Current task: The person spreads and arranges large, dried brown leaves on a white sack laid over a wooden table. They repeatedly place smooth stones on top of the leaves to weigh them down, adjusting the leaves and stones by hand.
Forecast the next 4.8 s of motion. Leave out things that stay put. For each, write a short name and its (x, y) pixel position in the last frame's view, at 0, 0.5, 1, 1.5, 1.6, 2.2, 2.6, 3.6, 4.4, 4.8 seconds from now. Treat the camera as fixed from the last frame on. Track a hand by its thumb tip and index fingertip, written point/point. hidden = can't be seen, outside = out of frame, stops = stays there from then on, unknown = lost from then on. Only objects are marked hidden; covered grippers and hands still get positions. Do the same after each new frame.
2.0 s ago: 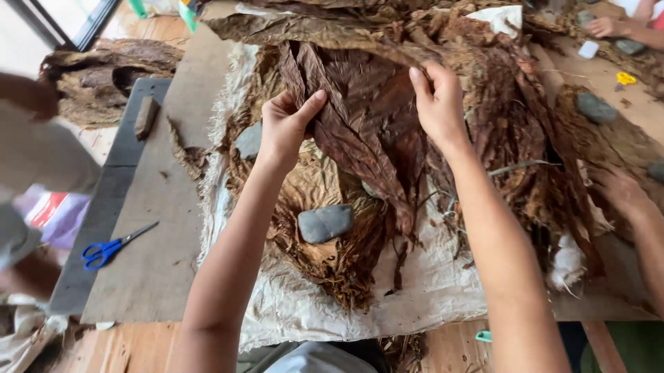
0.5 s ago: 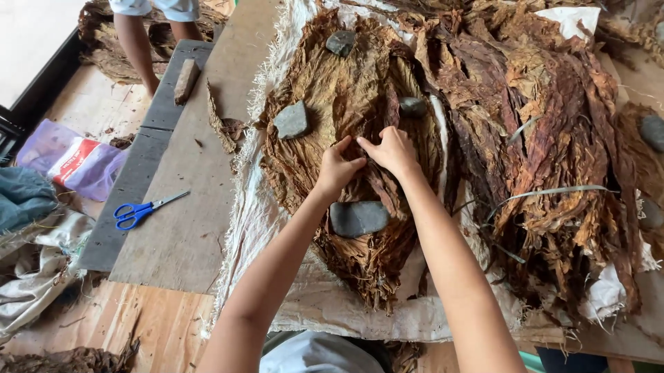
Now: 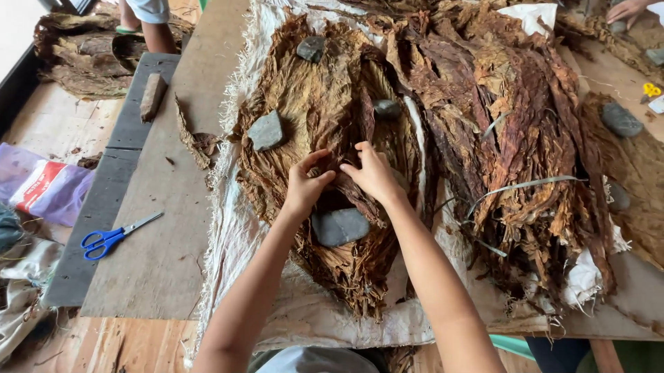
broad dried brown leaf: (342, 119) (356, 127) (348, 114) (337, 119) (340, 118) (361, 107) (357, 96) (342, 126) (327, 128) (324, 123)
large rectangular gray stone: (340, 227) (340, 227) (340, 227) (340, 227) (340, 227) (340, 227) (338, 224) (361, 199) (338, 224) (342, 224)
left hand: (337, 173)/(327, 147) (340, 179)/(355, 169) (317, 186)/(333, 151) (338, 175)/(322, 158) (342, 178)/(338, 158) (354, 162)/(340, 147) (328, 158)/(335, 129) (342, 216)/(338, 190) (312, 219)/(315, 203) (331, 182)/(336, 169)
right hand: (345, 167)/(360, 148) (395, 143)/(392, 138) (372, 147)/(393, 131) (372, 165)/(377, 136) (376, 162)/(380, 131) (387, 166)/(380, 158) (335, 248)/(348, 209) (358, 228)/(361, 187) (334, 245)/(343, 207) (336, 128)/(347, 92)

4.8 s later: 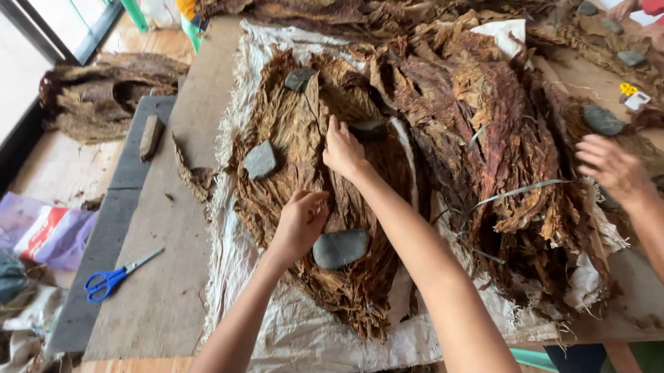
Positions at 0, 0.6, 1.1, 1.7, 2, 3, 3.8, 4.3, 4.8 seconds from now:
broad dried brown leaf: (313, 150) (299, 110) (319, 133) (328, 154) (320, 147) (313, 154) (304, 148) (310, 152) (314, 155)
left hand: (324, 207)/(329, 194) (271, 147)/(276, 151) (272, 150)/(269, 152) (281, 157)/(284, 137) (281, 162)/(285, 137) (277, 215)/(289, 197) (279, 192)/(283, 177) (279, 193)/(284, 180) (277, 198)/(279, 182)
right hand: (326, 154)/(333, 119) (352, 139)/(346, 118) (372, 148)/(368, 133) (385, 156)/(394, 155) (286, 179)/(286, 150) (278, 184)/(284, 161) (280, 176)/(282, 153) (282, 180)/(285, 158) (285, 181)/(286, 159)

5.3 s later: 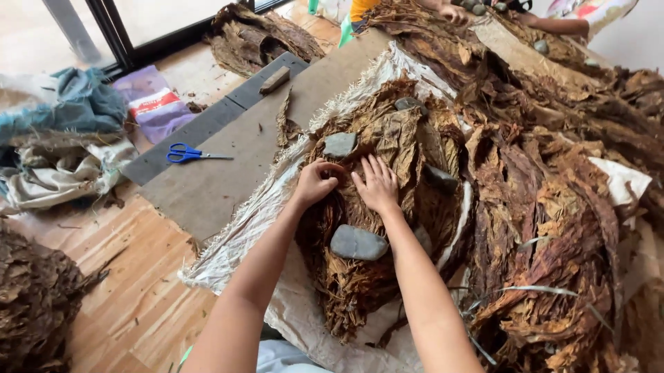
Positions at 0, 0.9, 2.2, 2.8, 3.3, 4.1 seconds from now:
broad dried brown leaf: (384, 166) (382, 168) (374, 162) (369, 159) (382, 173) (383, 174)
angular pale gray-green stone: (339, 145) (339, 145) (357, 160) (343, 154) (338, 159) (338, 159)
left hand: (335, 179)/(344, 168) (346, 175)/(364, 165) (322, 169)/(344, 143) (323, 179)/(338, 171) (305, 200)/(303, 205) (412, 271)/(424, 268)
right hand: (351, 174)/(361, 161) (347, 163)/(358, 142) (349, 181)/(359, 150) (331, 173)/(356, 137) (394, 191)/(408, 188) (399, 203)/(414, 190)

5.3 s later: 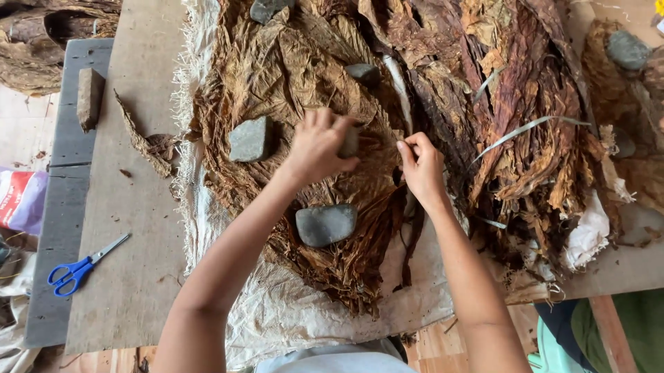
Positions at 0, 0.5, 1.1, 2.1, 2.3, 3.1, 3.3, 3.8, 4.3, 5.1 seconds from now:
broad dried brown leaf: (308, 109) (309, 101) (309, 124) (298, 114) (295, 104) (309, 131) (311, 135) (299, 103) (312, 118) (317, 124)
round beige-gray stone: (345, 141) (373, 164) stops
dark gray-green pointed stone: (270, 8) (270, 8) (270, 8) hidden hidden (273, 3) (284, 6) outside (293, 22) (272, 8)
left hand: (355, 166)/(349, 120) (379, 154)/(374, 119) (250, 65)/(245, 77) outside/(263, 9) outside outside (304, 30)/outside (248, 11)/outside (296, 47)/(295, 4) (357, 84)/(341, 74)
right hand: (402, 144)/(403, 146) (383, 121)/(394, 116) (330, 77)/(348, 74) (266, 5)/(279, 25) outside (261, 122)/(275, 120) (263, 116)/(272, 114) outside outside (380, 98)/(369, 71)

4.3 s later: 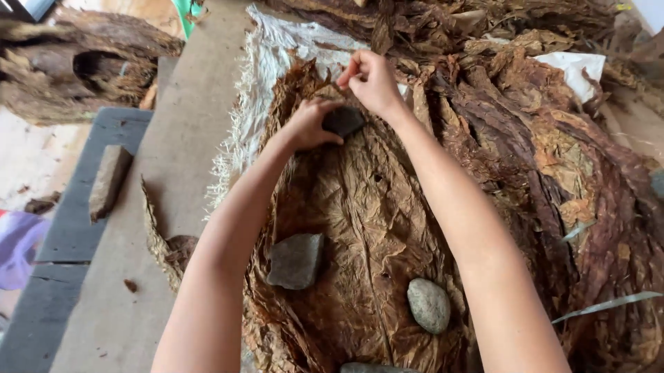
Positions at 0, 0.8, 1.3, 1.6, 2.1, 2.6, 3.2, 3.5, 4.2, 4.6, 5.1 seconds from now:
broad dried brown leaf: (355, 228) (359, 232) (364, 239) (349, 229) (337, 222) (343, 219) (346, 215) (348, 213) (355, 227) (355, 227) (377, 238)
dark gray-green pointed stone: (342, 121) (324, 106) stops
small oblong gray stone: hidden (421, 189) (429, 221) (396, 185) (407, 187) stops
left hand: (339, 143)/(345, 103) (401, 192)/(385, 178) (421, 199)/(421, 190) (420, 148)/(416, 144) (284, 147)/(263, 146) (279, 140)/(265, 142) (285, 132)/(275, 132) (282, 138)/(266, 135) (301, 174)/(270, 150) (420, 317)/(424, 285) (429, 338)/(422, 286)
right hand: (353, 83)/(347, 78) (423, 209)/(411, 177) (398, 242)/(406, 227) (378, 193)/(395, 170) (380, 150)/(388, 144) (374, 129)/(376, 132) (375, 123)/(377, 124) (381, 123)/(382, 126) (430, 260)/(424, 232) (441, 292)/(444, 275) (455, 259)/(449, 258)

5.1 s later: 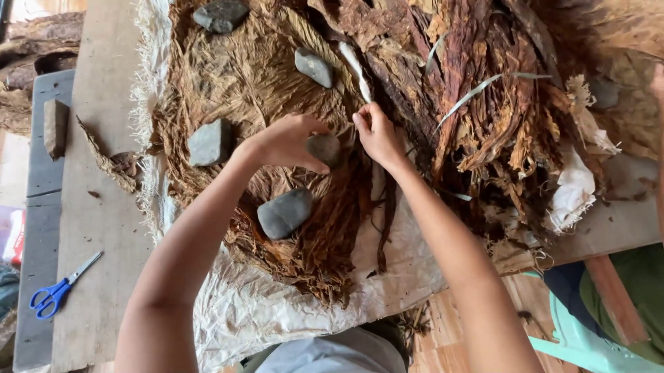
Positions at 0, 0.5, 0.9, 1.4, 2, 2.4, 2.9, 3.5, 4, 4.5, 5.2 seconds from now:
broad dried brown leaf: (272, 109) (265, 112) (230, 99) stops
round beige-gray stone: (323, 150) (348, 160) (337, 166) stops
narrow reddish-brown dried leaf: (386, 119) (386, 119) (387, 111) (281, 99) (224, 67) (254, 77) (228, 92) (245, 94) (257, 86) (268, 108) (266, 119)
left hand: (331, 177)/(327, 142) (365, 167)/(360, 129) (336, 140)/(319, 108) (281, 104)/(261, 71) (248, 86)/(258, 87) (231, 100)/(242, 101) (239, 108)/(236, 96) (210, 53)/(211, 43) (261, 110)/(261, 124) (251, 149)/(264, 139) (248, 172)/(267, 163)
right hand: (359, 115)/(359, 119) (370, 135)/(372, 126) (383, 111)/(391, 120) (298, 98)/(299, 94) (257, 103)/(258, 105) (300, 65)/(297, 54) (256, 110)/(268, 89) (290, 142)/(286, 137) (291, 101)/(293, 78) (303, 140)/(297, 130) (322, 137)/(304, 135)

